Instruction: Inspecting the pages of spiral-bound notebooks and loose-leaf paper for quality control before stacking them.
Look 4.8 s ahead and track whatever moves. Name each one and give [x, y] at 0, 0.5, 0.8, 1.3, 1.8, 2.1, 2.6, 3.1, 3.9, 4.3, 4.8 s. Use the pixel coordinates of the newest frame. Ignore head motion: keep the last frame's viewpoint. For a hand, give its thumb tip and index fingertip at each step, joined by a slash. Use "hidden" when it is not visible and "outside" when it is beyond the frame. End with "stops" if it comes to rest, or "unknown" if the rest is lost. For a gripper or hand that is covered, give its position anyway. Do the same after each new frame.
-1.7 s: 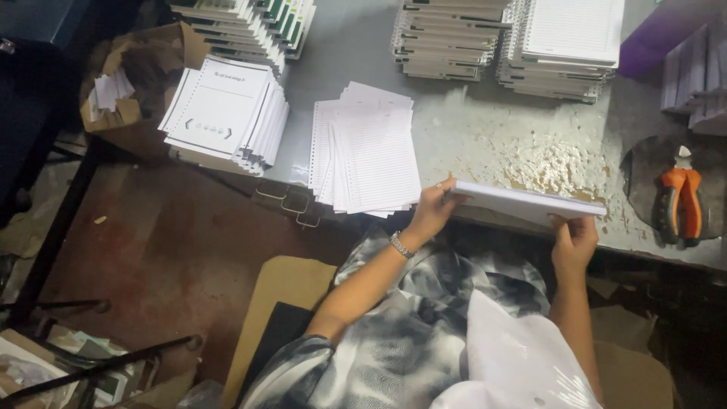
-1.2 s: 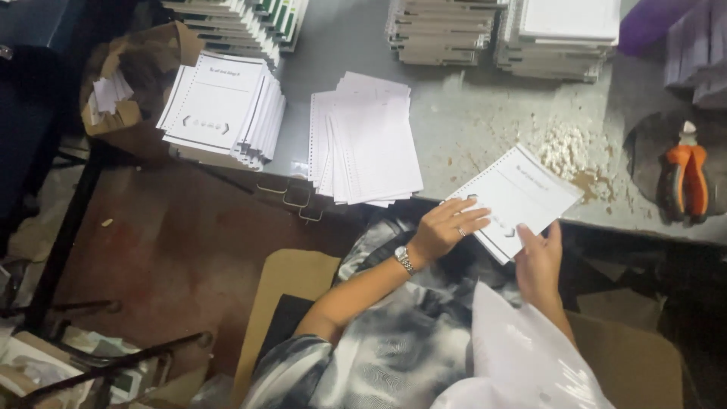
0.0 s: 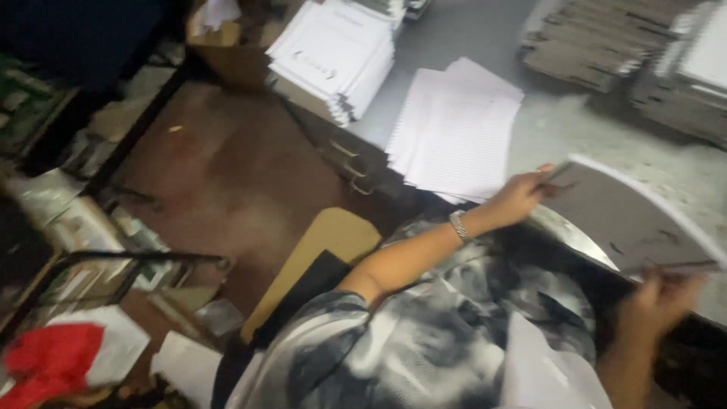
punched paper block with printed title page: [628, 218] [604, 241] [607, 235] [617, 213] [414, 106] [317, 34] [313, 36] [317, 37] [312, 40] stops
left hand: [546, 189]/[568, 170] [555, 202]/[569, 169] [553, 191]/[566, 191] [551, 194]/[545, 172] [360, 95]/[357, 91] [243, 47]/[241, 39] [256, 50]/[240, 44] [273, 56]/[253, 45] [268, 63]/[246, 44] [253, 57]/[247, 38] [260, 58]/[252, 40]
right hand: [653, 269]/[689, 255] [636, 263]/[648, 248] [633, 261]/[640, 258] [629, 262]/[645, 252] [447, 141]/[472, 131] [348, 67]/[352, 59] [336, 60]/[341, 54] [339, 56]/[362, 56] [337, 51]/[343, 66] [334, 54]/[345, 68] [331, 60]/[343, 74]

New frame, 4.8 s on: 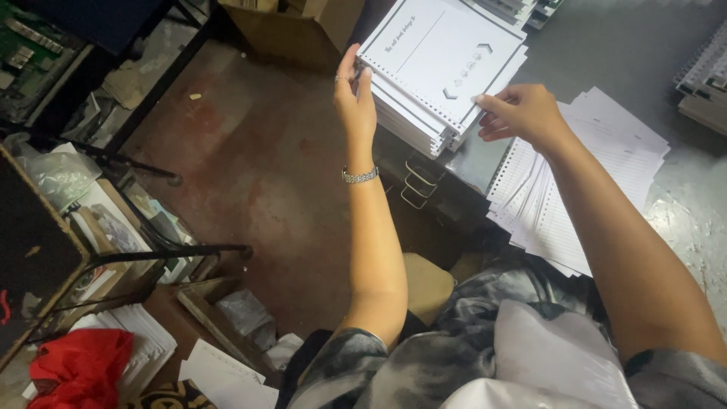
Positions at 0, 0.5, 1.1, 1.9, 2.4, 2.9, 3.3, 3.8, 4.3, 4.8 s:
block of punched lined paper: hidden hidden hidden hidden outside outside [640, 330] outside outside outside
left hand: [364, 74]/[356, 48] [376, 73]/[359, 49] [365, 71]/[352, 51] [695, 268]/[717, 273] outside outside [624, 329]/[608, 311] [701, 316]/[690, 290] [722, 322]/outside outside/[709, 313]
right hand: [474, 98]/[482, 115] [472, 102]/[484, 117] [553, 123]/[551, 119] outside outside outside [672, 390]/[667, 387] outside outside outside

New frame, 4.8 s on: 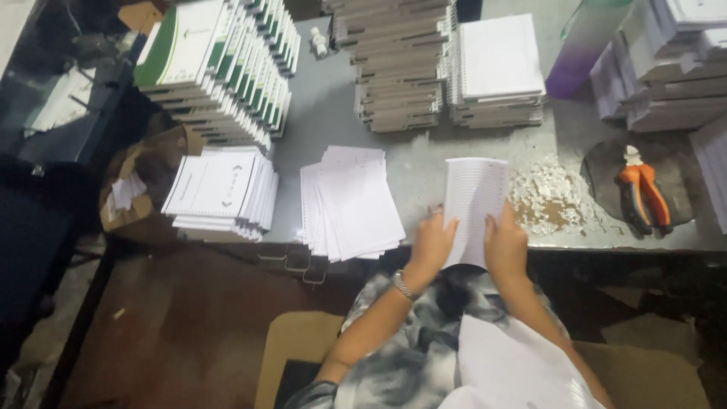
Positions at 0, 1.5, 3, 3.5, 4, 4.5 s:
block of punched lined paper: [474, 210] [475, 216] [462, 192] [481, 192] [472, 193] [478, 205]
left hand: [459, 215]/[446, 215] [450, 211]/[434, 191] [463, 187]/[473, 184] [461, 184]/[476, 187] [465, 193]/[474, 191] [472, 198]/[476, 196]
right hand: [488, 217]/[501, 202] [499, 216]/[509, 212] [474, 198]/[495, 171] [514, 201]/[499, 189] [479, 207]/[504, 191] [488, 229]/[512, 211]

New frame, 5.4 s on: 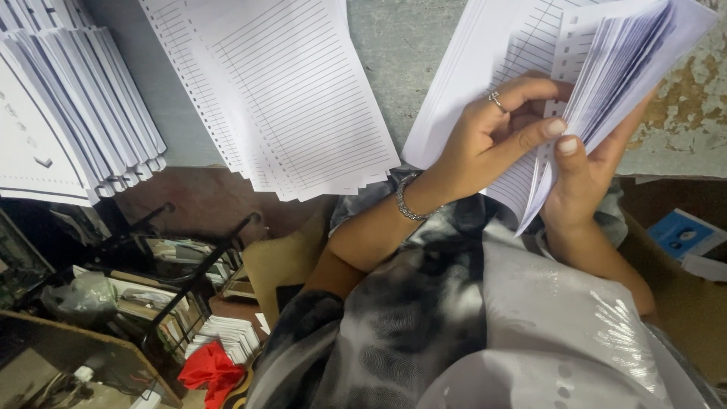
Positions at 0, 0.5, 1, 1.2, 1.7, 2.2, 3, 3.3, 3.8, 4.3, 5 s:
left hand: [556, 130]/[565, 94] [556, 125]/[566, 89] [558, 127]/[567, 97] [558, 124]/[568, 98] [557, 116]/[562, 60] [564, 125]/[570, 98] [563, 123]/[572, 97] [562, 118]/[566, 59] [563, 127]/[569, 97] [564, 126]/[570, 98] [557, 112]/[570, 62]

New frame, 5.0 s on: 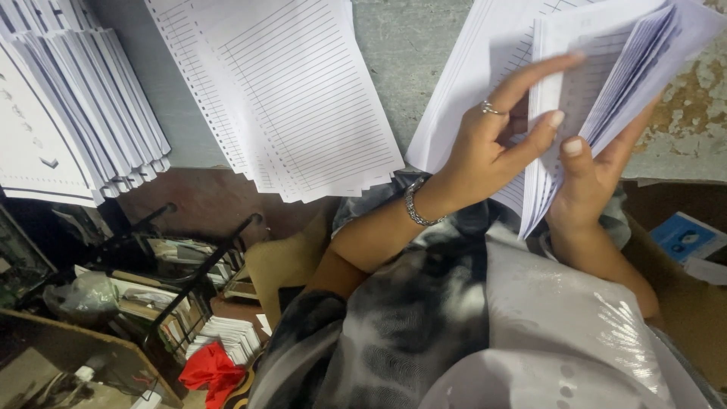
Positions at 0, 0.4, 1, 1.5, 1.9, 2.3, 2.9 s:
block of punched lined paper: [570, 97] [605, 106] [531, 98] [536, 152] [528, 203] [630, 171] [588, 147]
thin bunch of lined sheets: hidden [543, 136] [284, 152] [280, 193] stops
left hand: [559, 116]/[571, 67] [569, 126]/[569, 80] [240, 140]/[192, 106] [463, 216]/[466, 190] [461, 223]/[452, 182] [494, 211]/[467, 142] [492, 188]/[483, 160]
right hand: [570, 137]/[655, 76] [624, 133]/[669, 62] [587, 112]/[703, 47] [620, 144]/[667, 110] [604, 215]/[618, 172] [702, 169]/outside [648, 144]/[681, 117]

